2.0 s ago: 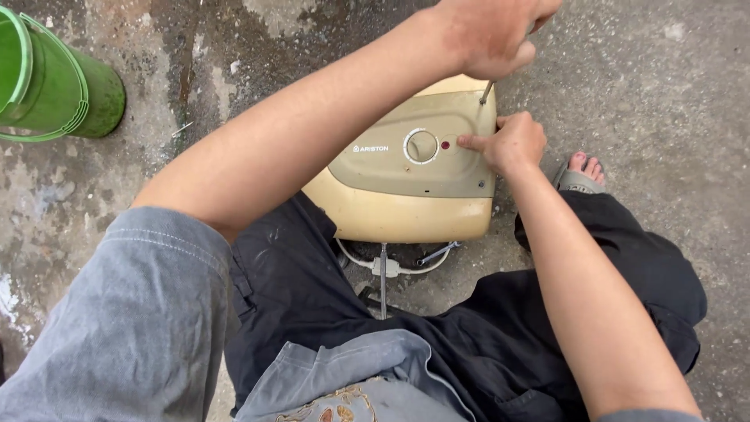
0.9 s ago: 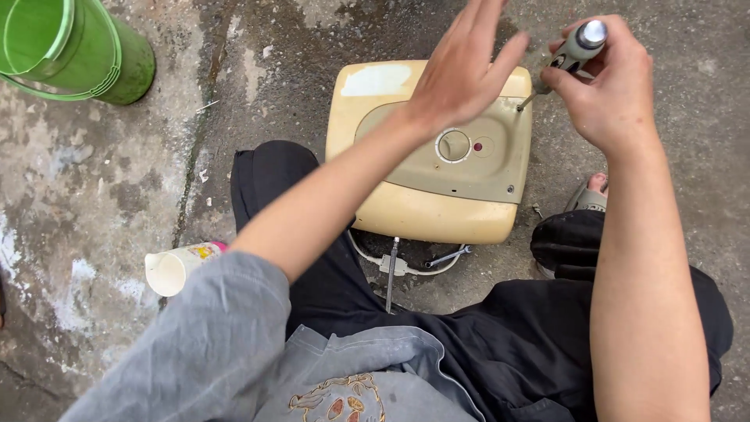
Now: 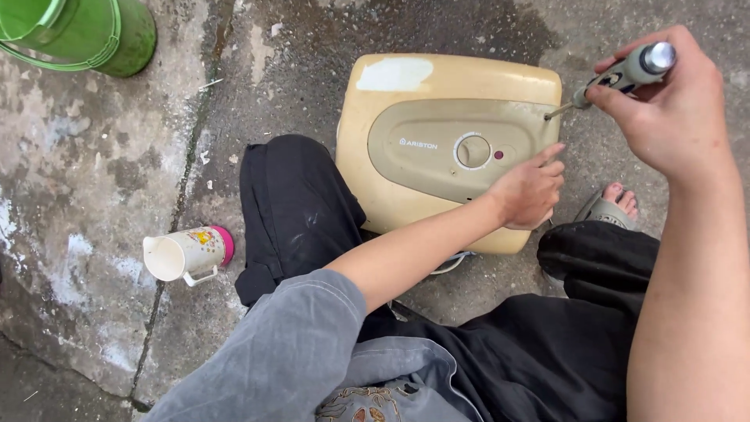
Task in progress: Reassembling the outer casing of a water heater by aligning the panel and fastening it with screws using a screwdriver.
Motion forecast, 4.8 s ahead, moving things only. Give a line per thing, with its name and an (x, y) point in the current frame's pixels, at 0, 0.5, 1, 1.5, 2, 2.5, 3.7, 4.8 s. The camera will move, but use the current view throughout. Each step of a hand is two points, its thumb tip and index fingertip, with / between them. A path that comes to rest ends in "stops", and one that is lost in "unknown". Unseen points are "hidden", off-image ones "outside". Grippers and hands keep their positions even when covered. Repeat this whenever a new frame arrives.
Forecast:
grey screwdriver with metal cap: (615, 81) (613, 80) (614, 98) (622, 110) (505, 188) hidden (324, 186) (336, 109)
left hand: (559, 213)/(548, 196) (563, 195)/(552, 187) (554, 198)/(535, 184) (546, 206)/(551, 184) (485, 198)/(489, 180) (515, 176)/(520, 144) (376, 141)/(327, 127) (370, 125)/(335, 124)
right hand: (590, 92)/(620, 61) (588, 79)/(618, 47) (592, 100)/(608, 83) (566, 125)/(550, 122) (553, 128)/(532, 129) (557, 130)/(545, 107) (502, 143)/(531, 108) (514, 140)/(546, 133)

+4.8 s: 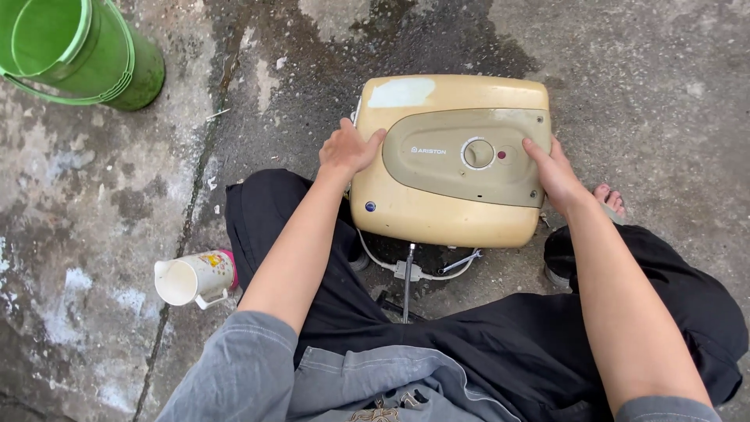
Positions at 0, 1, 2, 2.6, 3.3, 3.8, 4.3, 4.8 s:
grey screwdriver with metal cap: (355, 117) (366, 135) (363, 123) (364, 117) (371, 117) (473, 183) (470, 185) (482, 168)
small metal screw: (544, 220) (548, 228) (533, 193) (532, 195) (531, 193) (531, 193) (529, 190) (527, 188)
left hand: (388, 129)/(353, 132) (408, 145)/(368, 132) (403, 150)/(359, 129) (406, 150)/(360, 127) (403, 129)/(369, 123) (477, 180)/(465, 185) (492, 181)/(485, 188) (510, 176)/(504, 176)
right hand: (521, 131)/(546, 127) (551, 227)/(551, 229) (541, 193)/(538, 190) (534, 216)/(532, 195) (526, 202)/(550, 182) (538, 196)/(546, 183) (533, 190)/(542, 179) (530, 190)/(540, 179)

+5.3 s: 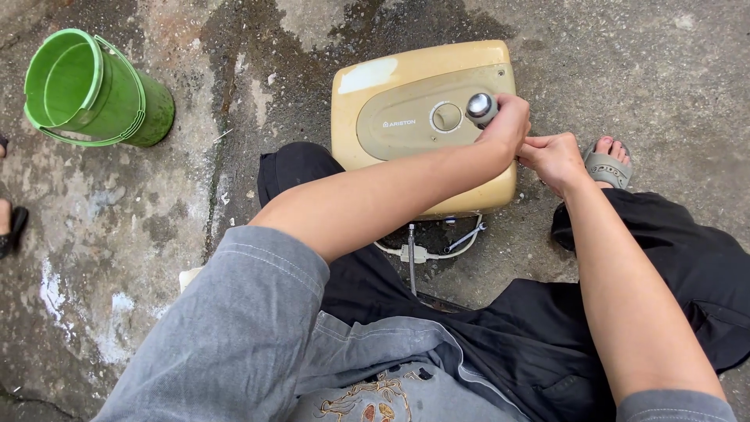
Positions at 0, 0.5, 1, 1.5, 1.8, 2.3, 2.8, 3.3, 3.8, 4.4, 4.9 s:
grey screwdriver with metal cap: (487, 116) (506, 99) (548, 102) (547, 98) (542, 109) (535, 110) (534, 121) (535, 120) (522, 113) (539, 112) (535, 106)
left hand: (507, 124)/(489, 125) (506, 113)/(494, 118) (547, 66)/(546, 80) (541, 168)/(546, 162) (545, 137)/(532, 86) (550, 131)/(535, 102) (542, 151)/(527, 120) (528, 143)/(541, 110) (544, 133)/(524, 96) (543, 131)/(538, 94) (543, 126)/(522, 100)

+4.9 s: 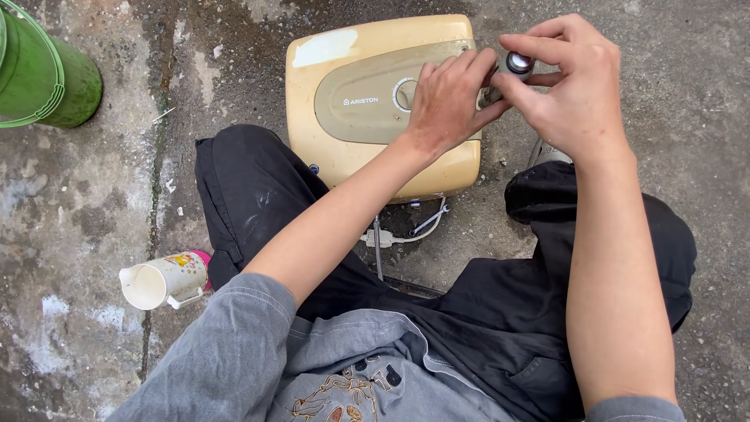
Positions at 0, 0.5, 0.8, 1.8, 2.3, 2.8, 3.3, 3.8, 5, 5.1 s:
grey screwdriver with metal cap: (502, 82) (508, 84) (499, 88) (514, 88) (492, 85) (500, 88) (497, 93) (484, 94) (507, 106) (496, 101)
left hand: (508, 104)/(488, 76) (514, 112)/(492, 80) (515, 109)/(488, 82) (510, 97)/(515, 81) (503, 107)/(488, 80) (504, 115)/(497, 82) (506, 125)/(505, 79) (482, 122)/(488, 90) (515, 130)/(517, 94) (515, 125)/(514, 100)
right hand: (507, 74)/(498, 39) (542, 81)/(509, 41) (527, 91)/(497, 56) (515, 82)/(508, 59) (474, 67)/(519, 65) (494, 72)/(537, 73) (489, 84)/(524, 74) (479, 88)/(501, 71) (500, 95)/(538, 104) (480, 118)/(500, 69)

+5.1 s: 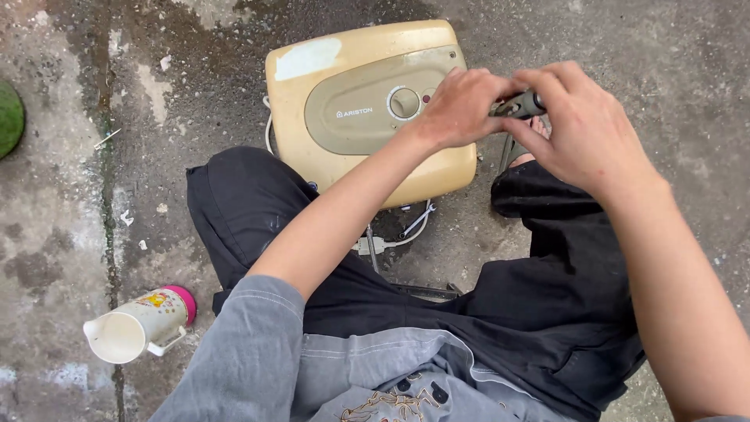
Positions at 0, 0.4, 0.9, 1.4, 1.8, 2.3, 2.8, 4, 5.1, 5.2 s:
grey screwdriver with metal cap: (513, 108) (528, 107) (519, 109) (524, 114) (529, 102) (518, 101) (520, 98) (519, 97) (519, 96) (516, 102)
left hand: (536, 130)/(522, 104) (517, 120)/(504, 110) (516, 123)/(513, 106) (520, 126)/(523, 115) (529, 127)/(529, 107) (528, 126)/(522, 99) (525, 118)/(525, 92) (521, 127)/(523, 98) (522, 122)/(522, 108) (517, 123)/(519, 114)
right hand: (503, 125)/(519, 78) (528, 80)/(574, 106) (533, 121)/(527, 89) (537, 124)/(523, 93) (530, 103)/(540, 83) (526, 117)/(518, 69) (516, 116)/(514, 67) (505, 87)/(548, 94) (515, 103)/(526, 69) (525, 111)/(513, 82)

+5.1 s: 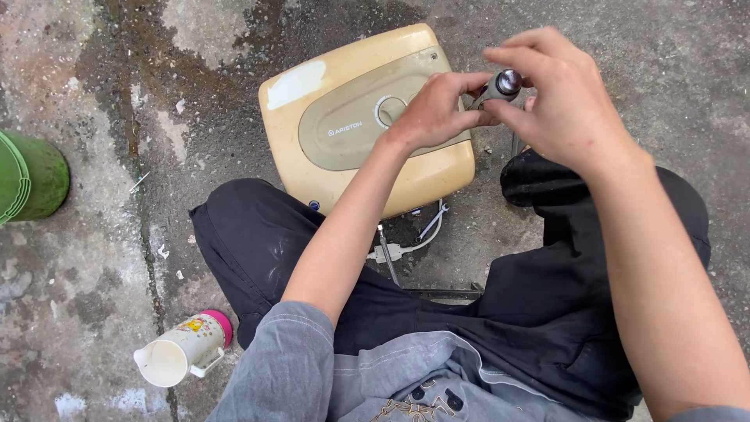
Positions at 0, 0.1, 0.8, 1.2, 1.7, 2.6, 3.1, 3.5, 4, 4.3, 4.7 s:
grey screwdriver with metal cap: (492, 93) (490, 99) (486, 91) (486, 90) (493, 96) (489, 96) (480, 93) (487, 97) (476, 86) (487, 81) (489, 83)
left hand: (500, 118)/(499, 104) (495, 119)/(497, 110) (498, 113)/(493, 87) (496, 116)/(497, 93) (502, 122)/(506, 85) (494, 117)/(499, 91) (485, 113)/(464, 109) (503, 114)/(481, 106) (490, 105)/(471, 90) (488, 113)/(472, 105) (491, 109)/(478, 100)
right hand: (489, 101)/(494, 65) (500, 107)/(482, 81) (471, 82)/(510, 78) (485, 95)/(495, 73) (486, 106)/(484, 81) (498, 99)/(486, 68) (459, 77)/(496, 69) (484, 103)/(496, 76) (525, 15)/(521, 33) (496, 83)/(466, 53) (488, 97)/(486, 33)

